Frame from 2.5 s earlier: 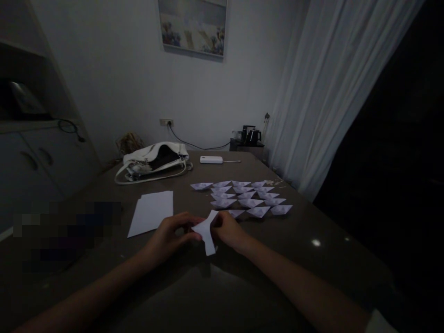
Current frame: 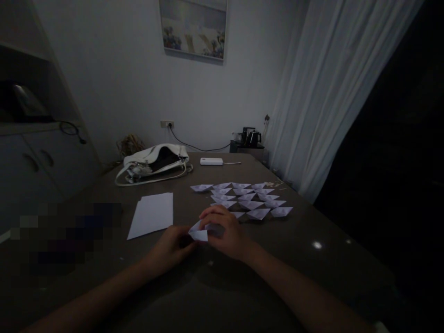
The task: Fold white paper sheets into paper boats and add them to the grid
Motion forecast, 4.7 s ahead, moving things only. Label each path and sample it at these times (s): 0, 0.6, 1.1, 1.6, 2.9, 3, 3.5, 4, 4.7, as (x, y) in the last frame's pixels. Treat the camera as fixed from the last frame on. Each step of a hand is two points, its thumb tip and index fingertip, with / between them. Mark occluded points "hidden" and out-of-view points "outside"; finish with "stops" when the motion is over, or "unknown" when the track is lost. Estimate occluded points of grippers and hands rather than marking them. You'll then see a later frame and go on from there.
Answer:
folded white paper: (198, 231) (200, 219) (201, 222) (203, 225) (197, 231) (197, 234) (193, 240) (192, 241) (205, 233)
left hand: (201, 243)/(201, 246) (189, 231)/(195, 229) (196, 241)/(206, 238) (203, 247)/(208, 247) (201, 225)/(197, 225) (201, 224)/(197, 224) (198, 225)/(200, 225) (198, 224)/(197, 228) (203, 226)/(199, 236)
right hand: (201, 235)/(198, 231) (203, 217)/(208, 209) (204, 215)/(204, 216) (202, 221)/(203, 221) (198, 227)/(206, 223) (198, 228)/(206, 225) (197, 237)/(205, 234) (196, 239)/(204, 239) (205, 220)/(207, 217)

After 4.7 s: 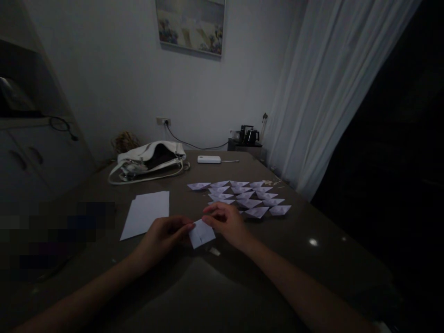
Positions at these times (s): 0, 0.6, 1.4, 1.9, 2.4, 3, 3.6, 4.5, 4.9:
folded white paper: (202, 233) (199, 236) (198, 222) (196, 222) (195, 226) (199, 225) (194, 224) (198, 240) (195, 227)
left hand: (199, 225)/(196, 235) (194, 226)/(189, 239) (191, 221)/(189, 231) (190, 217)/(194, 213) (188, 218)/(186, 221) (189, 217)/(185, 227) (194, 223)/(189, 241) (201, 256)/(194, 265) (198, 228)/(193, 240)
right hand: (202, 220)/(204, 216) (200, 222)/(201, 224) (195, 230)/(196, 224) (196, 227)/(193, 224) (192, 231)/(193, 234) (196, 229)/(197, 231) (195, 224)/(194, 221) (197, 222)/(205, 233) (198, 221)/(198, 219)

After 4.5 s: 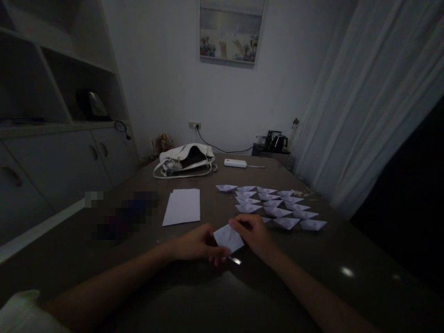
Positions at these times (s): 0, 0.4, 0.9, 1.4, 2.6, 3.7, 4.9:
folded white paper: (228, 238) (225, 225) (225, 242) (223, 239) (221, 239) (221, 237) (227, 232)
left hand: (232, 253)/(223, 261) (229, 227)/(222, 237) (223, 251)/(227, 236) (220, 246)/(219, 246) (219, 231)/(216, 235) (219, 233)/(214, 233) (223, 226)/(223, 229)
right hand: (229, 221)/(235, 232) (229, 220)/(227, 219) (226, 235)/(229, 230) (230, 250)/(228, 243) (228, 234)/(227, 233) (227, 232)/(226, 230) (228, 221)/(228, 221)

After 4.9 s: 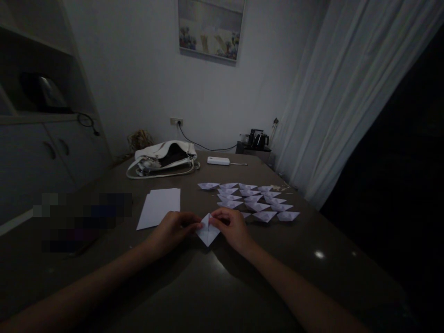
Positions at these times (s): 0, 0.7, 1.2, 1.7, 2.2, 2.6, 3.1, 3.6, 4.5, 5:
left hand: (203, 225)/(204, 228) (202, 222)/(196, 237) (208, 228)/(201, 239) (208, 223)/(200, 236) (207, 218)/(201, 229) (206, 219)/(199, 230) (206, 219)/(201, 230) (209, 222)/(200, 235) (208, 223)/(198, 238) (207, 227)/(204, 221)
right hand: (208, 220)/(209, 219) (210, 216)/(210, 216) (206, 221)/(206, 223) (206, 220)/(208, 229) (209, 213)/(210, 223) (209, 215)/(212, 225) (209, 216)/(211, 225) (206, 221)/(210, 229) (208, 220)/(212, 225) (206, 224)/(210, 230)

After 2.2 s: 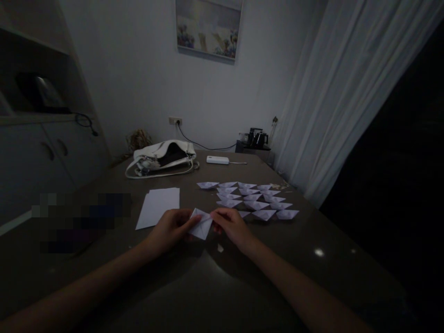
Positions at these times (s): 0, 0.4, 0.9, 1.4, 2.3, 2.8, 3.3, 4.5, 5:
folded white paper: (201, 225) (200, 225) (200, 225) (202, 231) (208, 224) (211, 225) (206, 223) (202, 223) (201, 220)
left hand: (206, 217)/(200, 228) (205, 218)/(199, 229) (206, 218)/(200, 229) (208, 221)/(199, 234) (207, 222)/(197, 237) (207, 226)/(203, 220) (207, 229)/(206, 218) (204, 228)/(209, 216) (203, 225)/(207, 217)
right hand: (209, 212)/(210, 222) (209, 214)/(211, 224) (208, 215)/(210, 224) (205, 220)/(209, 228) (208, 219)/(212, 224) (205, 223)/(209, 229) (207, 220)/(211, 211) (205, 225)/(208, 208) (208, 217)/(210, 210)

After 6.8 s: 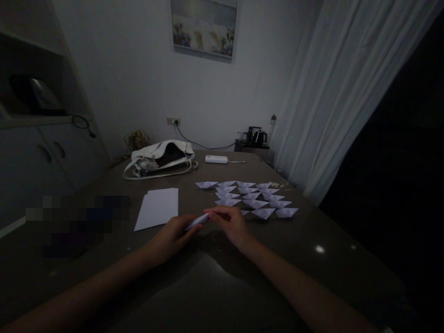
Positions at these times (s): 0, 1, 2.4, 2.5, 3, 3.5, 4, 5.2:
left hand: (204, 226)/(205, 227) (206, 224)/(204, 238) (206, 227)/(200, 238) (206, 227)/(201, 237) (207, 224)/(201, 242) (204, 221)/(200, 244) (203, 219)/(206, 243) (201, 218)/(203, 224)
right hand: (207, 213)/(203, 212) (211, 211)/(209, 214) (204, 219)/(205, 225) (205, 220)/(206, 226) (205, 221)/(204, 227) (207, 218)/(207, 224) (210, 215)/(211, 220) (211, 210)/(212, 215)

